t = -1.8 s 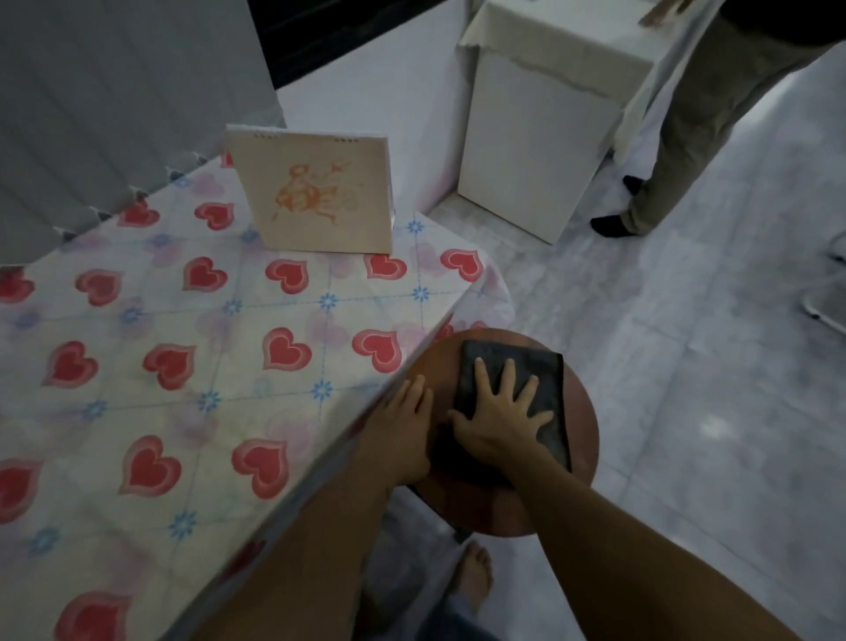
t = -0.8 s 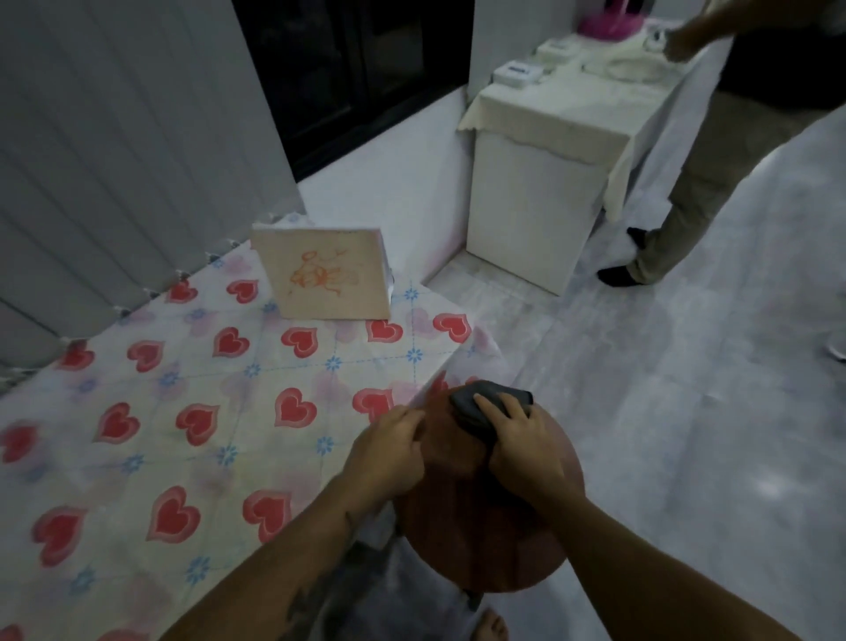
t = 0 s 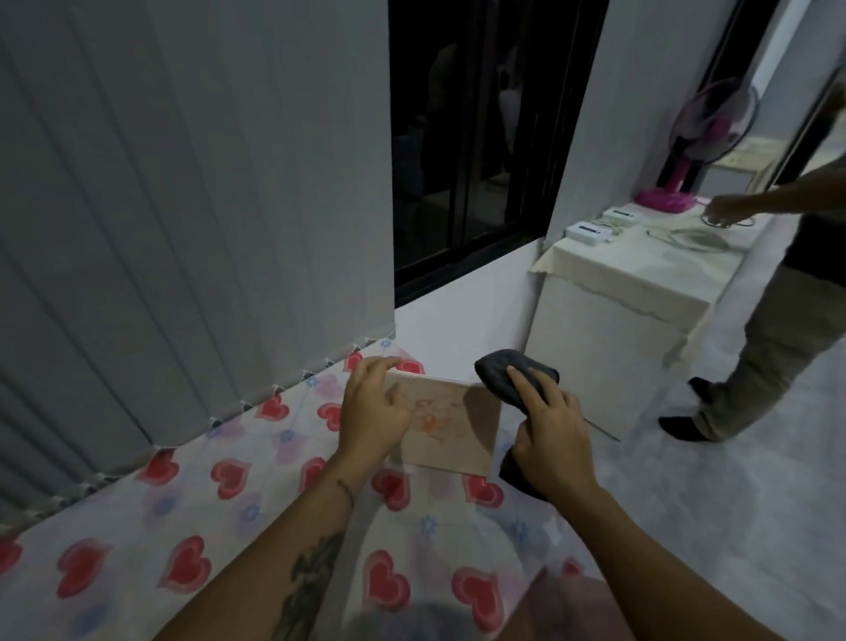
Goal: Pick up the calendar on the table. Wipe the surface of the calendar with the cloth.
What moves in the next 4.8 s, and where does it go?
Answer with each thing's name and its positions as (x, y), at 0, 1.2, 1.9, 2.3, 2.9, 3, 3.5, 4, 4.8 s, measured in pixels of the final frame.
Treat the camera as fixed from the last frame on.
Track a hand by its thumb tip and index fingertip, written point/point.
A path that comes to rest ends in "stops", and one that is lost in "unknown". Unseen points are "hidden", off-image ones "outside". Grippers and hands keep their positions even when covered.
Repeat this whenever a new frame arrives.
cream spiral desk calendar: (440, 423) (448, 420) (519, 488) (452, 480) (319, 505) (345, 515) (344, 491) (324, 485) (318, 464)
dark gray cloth: (518, 403) (499, 391) (594, 471) (559, 532) (373, 580) (328, 614) outside outside outside
left hand: (397, 388)/(403, 361) (397, 379)/(402, 341) (496, 478)/(480, 376) (331, 476)/(334, 415) (125, 522)/(125, 456) (146, 522)/(149, 464) (150, 497)/(149, 433) (153, 482)/(139, 412) (91, 472)/(105, 384)
right hand: (529, 428)/(516, 372) (498, 411)/(490, 353) (587, 483)/(541, 399) (572, 553)/(509, 482) (349, 594)/(325, 503) (267, 629)/(257, 516) outside/(221, 638) outside/(177, 505) outside

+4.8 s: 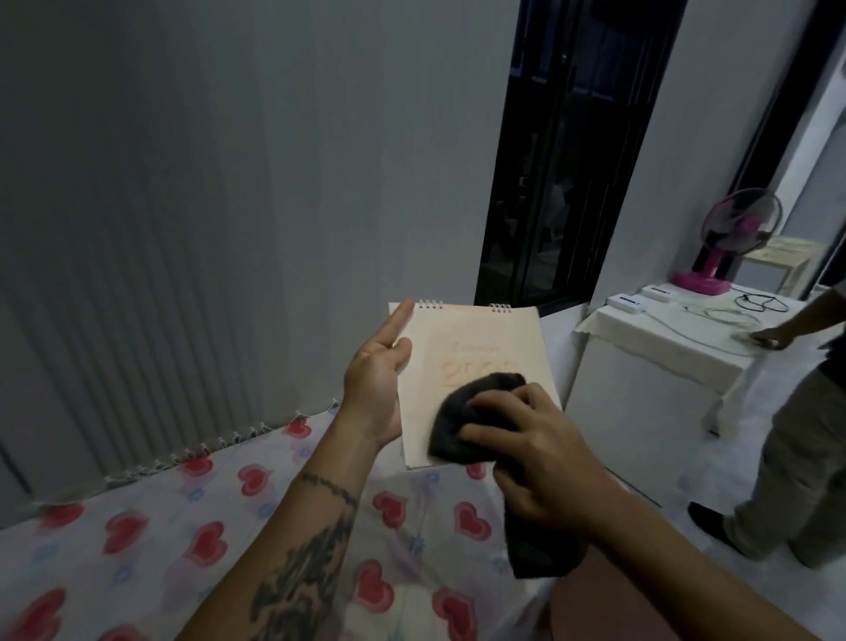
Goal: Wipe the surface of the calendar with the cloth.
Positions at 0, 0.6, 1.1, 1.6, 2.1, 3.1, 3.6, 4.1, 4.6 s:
cream spiral desk calendar: (475, 379) (502, 393) (510, 415) (508, 418) (496, 407) (519, 417) (522, 425) (516, 425) (511, 407)
dark gray cloth: (498, 452) (536, 410) (537, 420) (527, 442) (496, 461) (517, 423) (522, 411) (567, 448) (574, 442)
left hand: (405, 340)/(413, 303) (428, 354)/(437, 318) (434, 366)/(450, 333) (436, 376)/(456, 346) (414, 368)/(430, 337) (438, 371)/(460, 342) (444, 380)/(465, 349) (434, 381)/(454, 351) (428, 369)/(447, 340)
right hand: (489, 463)/(457, 431) (526, 408)/(510, 358) (526, 402)/(518, 352) (518, 419)/(519, 370) (487, 485)/(456, 459) (478, 418)/(476, 375) (507, 400)/(502, 352) (550, 435)/(549, 386) (556, 426)/(555, 379)

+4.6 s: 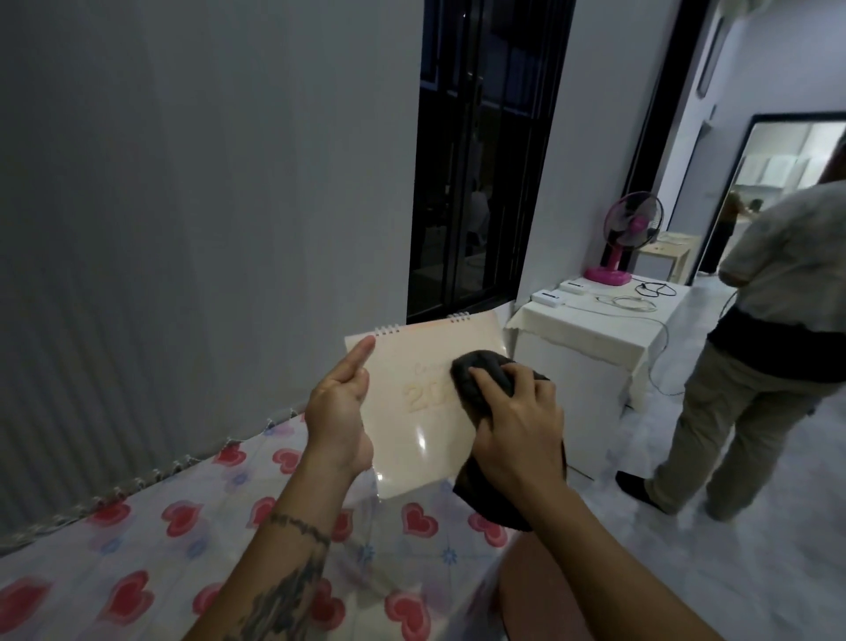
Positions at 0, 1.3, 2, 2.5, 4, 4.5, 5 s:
cream spiral desk calendar: (440, 400) (468, 420) (456, 427) (456, 433) (444, 430) (444, 435) (442, 444)
dark gray cloth: (498, 426) (456, 464) (460, 440) (466, 429) (517, 429) (515, 429) (487, 420)
left hand: (358, 373)/(374, 342) (385, 386)/(407, 360) (380, 389)/(403, 362) (381, 392)/(402, 366) (368, 392)/(387, 369) (367, 392)/(385, 367) (373, 398)/(391, 377)
right hand: (482, 413)/(477, 369) (433, 475)/(422, 433) (429, 449)/(426, 409) (428, 431)/(428, 391) (501, 411)/(503, 363) (499, 415)/(498, 370) (459, 412)/(465, 363)

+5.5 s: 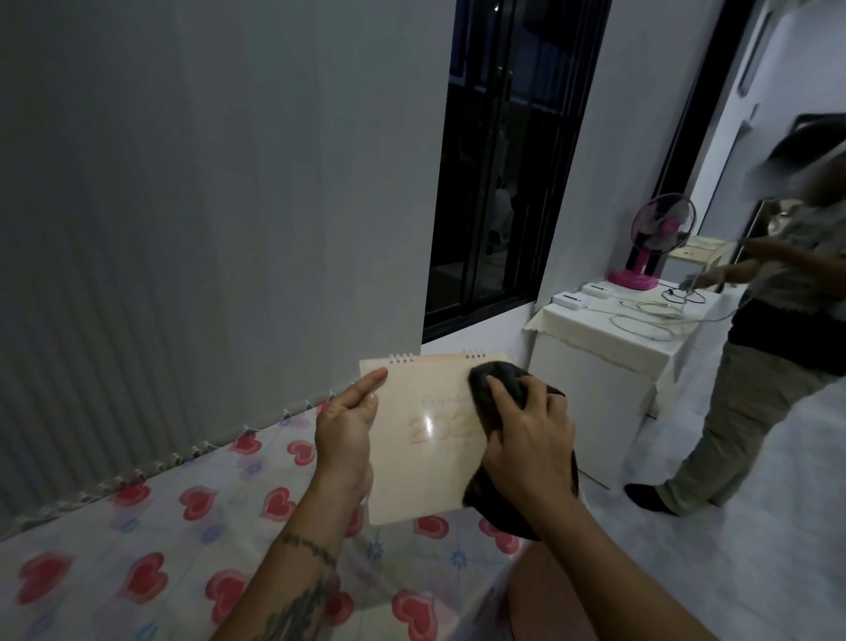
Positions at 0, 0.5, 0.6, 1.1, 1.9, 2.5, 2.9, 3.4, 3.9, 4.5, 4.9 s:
cream spiral desk calendar: (444, 435) (442, 423) (451, 427) (446, 391) (437, 388) (455, 399) (469, 411) (465, 397) (458, 393) (482, 409) (486, 415)
dark gray cloth: (510, 440) (492, 428) (508, 426) (462, 438) (504, 445) (501, 415) (461, 451) (507, 441) (540, 451) (557, 427) (525, 434)
left hand: (372, 397)/(387, 373) (370, 386)/(386, 363) (382, 386)/(393, 361) (365, 357)/(378, 338) (366, 359)/(378, 338) (387, 359)/(400, 336) (395, 364)/(409, 343) (389, 368)/(406, 348) (382, 368)/(399, 346) (413, 368)/(431, 348) (416, 371)/(433, 352)
right hand: (489, 430)/(494, 382) (467, 422)/(461, 378) (489, 405)/(483, 360) (446, 457)/(419, 422) (506, 437)/(478, 397) (500, 401)/(483, 359) (444, 465)/(421, 423) (490, 451)/(476, 400) (522, 460)/(506, 413) (539, 414)/(539, 362) (506, 430)/(496, 391)

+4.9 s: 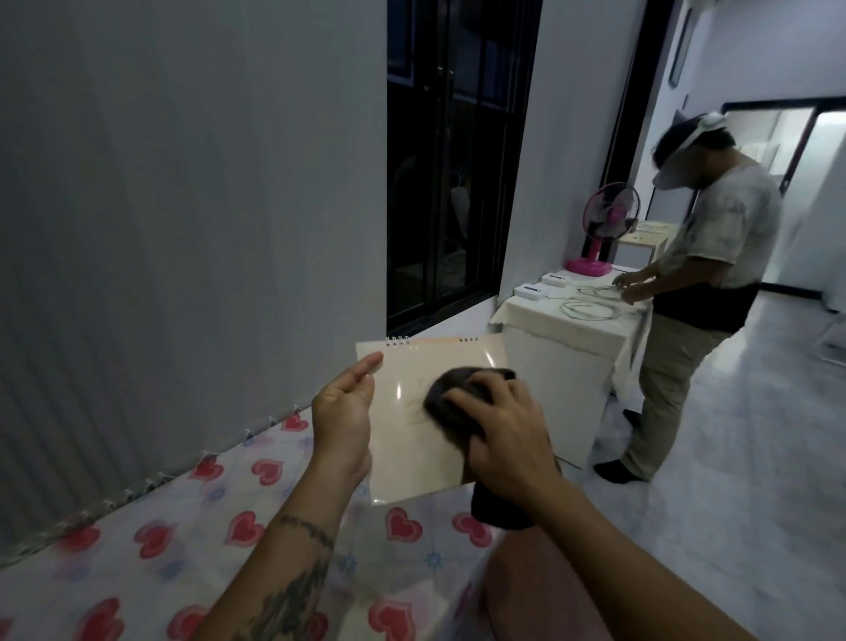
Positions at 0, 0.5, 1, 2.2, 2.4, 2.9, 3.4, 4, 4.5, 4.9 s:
cream spiral desk calendar: (440, 415) (436, 408) (455, 436) (478, 433) (469, 426) (466, 426) (439, 444) (362, 533) (355, 549) (349, 548)
dark gray cloth: (480, 430) (446, 470) (458, 429) (498, 446) (504, 457) (503, 439) (505, 440) (422, 512) (427, 530) (503, 544)
left hand: (367, 378)/(383, 357) (354, 376)/(372, 353) (378, 395)/(398, 372) (408, 399)/(430, 379) (401, 403)/(419, 381) (400, 415)/(417, 389) (377, 437)/(394, 415) (300, 518)/(313, 492) (298, 535)/(304, 524) (440, 503)/(450, 495)
right hand: (461, 428)/(450, 390) (432, 494)/(405, 450) (437, 428)/(424, 381) (469, 461)/(454, 415) (488, 484)/(463, 447) (478, 468)/(452, 432) (488, 453)/(462, 423) (419, 511)/(406, 476) (427, 530)/(417, 491) (497, 540)/(488, 506)

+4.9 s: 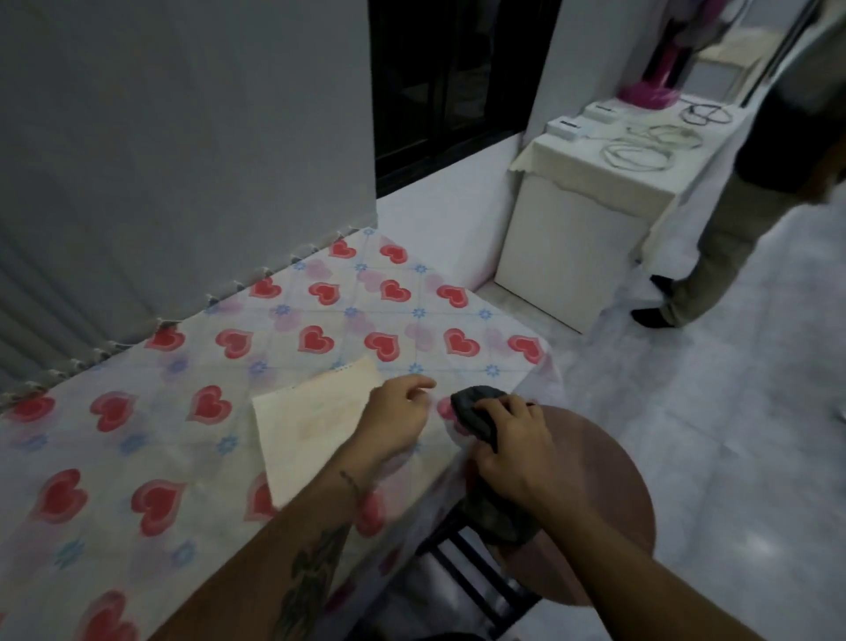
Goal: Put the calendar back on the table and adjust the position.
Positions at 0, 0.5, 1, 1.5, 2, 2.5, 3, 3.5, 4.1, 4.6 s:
cream spiral desk calendar: (324, 427) (324, 427) (324, 427) (324, 427) (324, 427) (337, 426) (338, 422) (309, 386) (305, 363) (293, 347)
dark gray cloth: (489, 456) (576, 498) (579, 508) (575, 501) (576, 526) (576, 526) (576, 526) hidden hidden hidden
left hand: (421, 398)/(435, 388) (537, 458)/(538, 440) (544, 483)/(531, 441) (537, 503)/(531, 462) (382, 424)/(394, 398) (283, 418)/(275, 396) (268, 404)/(256, 383) (214, 379)/(193, 353) (220, 364)/(203, 335) (198, 335)/(187, 314)
right hand: (484, 443)/(478, 404) (570, 504)/(561, 456) (582, 466)/(579, 445) (596, 500)/(589, 459) (483, 418)/(470, 386) (373, 388)/(380, 363) (367, 375)/(380, 354) (337, 328)/(333, 311) (335, 317)/(338, 294) (323, 295)/(326, 273)

